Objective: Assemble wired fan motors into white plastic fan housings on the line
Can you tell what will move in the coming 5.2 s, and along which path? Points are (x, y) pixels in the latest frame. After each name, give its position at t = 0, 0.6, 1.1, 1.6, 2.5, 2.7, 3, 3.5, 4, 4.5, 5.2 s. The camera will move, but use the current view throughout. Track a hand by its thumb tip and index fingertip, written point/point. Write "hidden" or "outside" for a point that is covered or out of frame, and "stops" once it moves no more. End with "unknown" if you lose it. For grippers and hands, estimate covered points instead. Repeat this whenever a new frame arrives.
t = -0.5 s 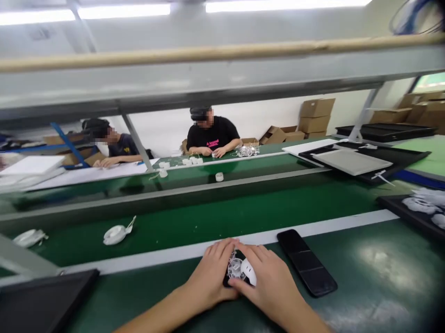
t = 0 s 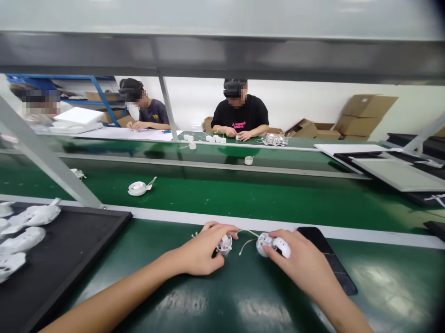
white plastic fan housing: (281, 247) (260, 269) (266, 266) (264, 266) (243, 281) (242, 281) (242, 281) (240, 276) (235, 266) (225, 267) (175, 191)
round wired fan motor: (224, 243) (219, 263) (224, 274) (224, 276) (227, 276) (226, 275) (226, 273) (230, 272) (229, 267) (235, 267) hidden
round wired fan motor: (264, 244) (280, 234) (280, 234) (280, 234) (280, 234) (280, 234) (280, 234) (280, 234) (280, 234) (280, 234) (241, 267)
left hand: (220, 257)/(241, 233) (224, 283)/(230, 249) (235, 303)/(237, 267) (235, 306)/(237, 268) (226, 299)/(231, 239) (226, 299)/(230, 239) (224, 299)/(231, 240) (231, 264)/(233, 255) (229, 260)/(235, 254) (232, 261)/(229, 252) (239, 283)/(247, 254)
right hand: (270, 245)/(271, 238) (244, 272)/(238, 253) (231, 284)/(233, 278) (246, 268)/(247, 250) (231, 292)/(230, 266) (230, 292)/(230, 265) (230, 290)/(228, 262) (227, 291)/(230, 262) (235, 278)/(232, 254) (233, 291)/(236, 240) (245, 267)/(237, 262)

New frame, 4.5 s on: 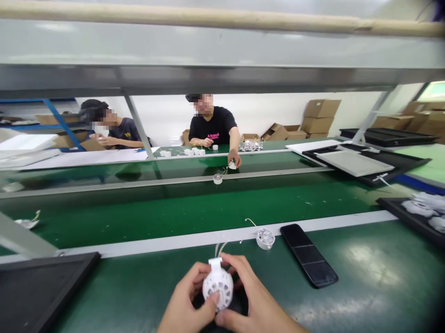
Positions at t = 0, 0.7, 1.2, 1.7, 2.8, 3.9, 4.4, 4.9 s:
white plastic fan housing: (218, 288) (154, 214) stops
round wired fan motor: (265, 239) (232, 284) (231, 287) (230, 289) (235, 294) hidden hidden hidden
white plastic fan housing: hidden hidden hidden outside (220, 287) (166, 223) (97, 246) (97, 246)
left hand: (219, 281)/(216, 272) (231, 304)/(235, 269) outside/(205, 279) outside (225, 314)/(221, 256) (193, 224)/(194, 211) outside (149, 306)/(170, 265)
right hand: (224, 316)/(221, 257) (233, 285)/(224, 282) unknown

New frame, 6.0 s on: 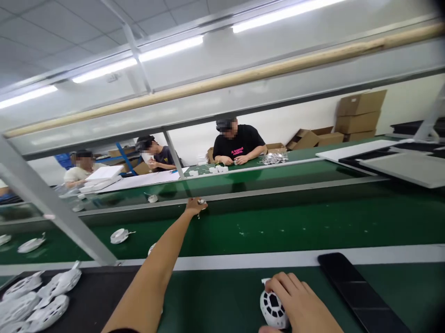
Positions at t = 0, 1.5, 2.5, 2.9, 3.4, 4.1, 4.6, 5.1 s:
white plastic fan housing: (275, 307) (266, 326) (261, 331) outside outside outside (176, 236) (169, 245)
white plastic fan housing: hidden (149, 318) (149, 318) (149, 318) (149, 318) (149, 318) (149, 318) (179, 330)
round wired fan motor: (193, 203) (222, 323) (224, 332) outside outside outside hidden hidden
round wired fan motor: (202, 203) (299, 282) stops
left hand: (215, 203)/(212, 198) outside/(250, 321) outside/(245, 294) outside/(242, 290) outside/(244, 291) outside/(254, 328) (189, 231)/(186, 226) outside/(198, 298)
right hand: (269, 322)/(264, 297) outside/(249, 320) outside/(261, 306) outside/(248, 325) outside/(248, 323) outside/(245, 327) outside/(245, 316) outside/(229, 325)

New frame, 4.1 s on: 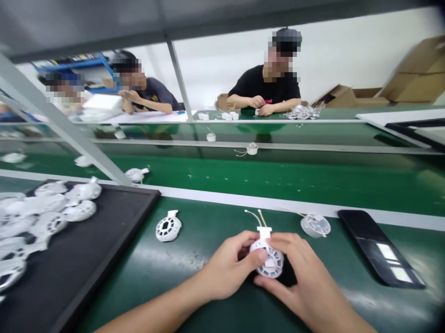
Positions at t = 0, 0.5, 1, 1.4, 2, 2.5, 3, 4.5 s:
white plastic fan housing: (268, 258) (191, 166) (195, 161) stops
white plastic fan housing: (168, 228) (168, 228) (197, 238) (275, 240) (307, 224) (307, 227) (307, 227) (287, 240)
round wired fan motor: (252, 149) (252, 149) (252, 149) (242, 137) (296, 245) (265, 243) (263, 249) (268, 248)
left hand: (273, 255)/(274, 248) (204, 165)/(200, 160) (198, 256)/(216, 219) (251, 143)/(250, 135) (262, 257)/(291, 231) (259, 254)/(270, 238) (257, 259)/(271, 256) (261, 269)/(262, 222)
right hand: (262, 272)/(265, 245) (271, 268)/(262, 238) (258, 276)/(246, 241) (266, 256)/(257, 235) (297, 227)/(290, 204) (276, 243)/(272, 248) (282, 242)/(278, 252) (282, 253)/(281, 228)

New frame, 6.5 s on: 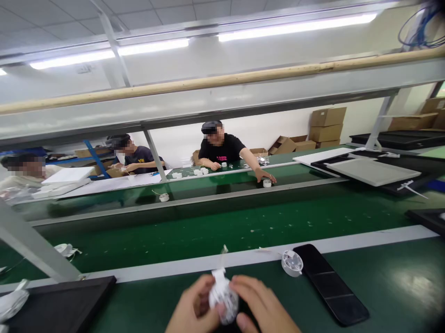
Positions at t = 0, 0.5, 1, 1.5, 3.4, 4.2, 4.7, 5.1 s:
white plastic fan housing: (223, 301) (109, 236) stops
round wired fan motor: (292, 263) (292, 263) (242, 292) (237, 297) (241, 305) stops
left hand: (222, 294)/(218, 279) (203, 255)/(198, 235) (244, 313)/(252, 286) (233, 286)/(241, 284) outside/(236, 280) unknown
right hand: (239, 313)/(228, 287) (282, 281)/(273, 272) (259, 285)/(251, 284) (256, 289)/(258, 296) (246, 303)/(236, 304) (244, 303)/(238, 307) (245, 305)/(236, 302) (244, 328)/(231, 287)

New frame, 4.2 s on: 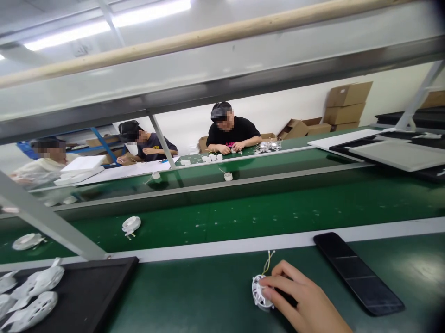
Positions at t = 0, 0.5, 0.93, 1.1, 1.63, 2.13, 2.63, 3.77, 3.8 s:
round wired fan motor: (263, 290) (265, 290) (265, 292) (269, 309) (264, 291) (270, 287) (268, 290) (261, 277) (253, 266)
white plastic fan housing: hidden hidden hidden (249, 312) (296, 265) (268, 284) (266, 287) (262, 276) (254, 264)
right hand: (268, 290)/(261, 292) (270, 292)/(259, 288) (270, 314)/(255, 275) outside/(261, 304) (290, 272)/(287, 242) (266, 302)/(262, 270) (264, 304)/(259, 276) (271, 284)/(263, 249) (270, 284)/(264, 248)

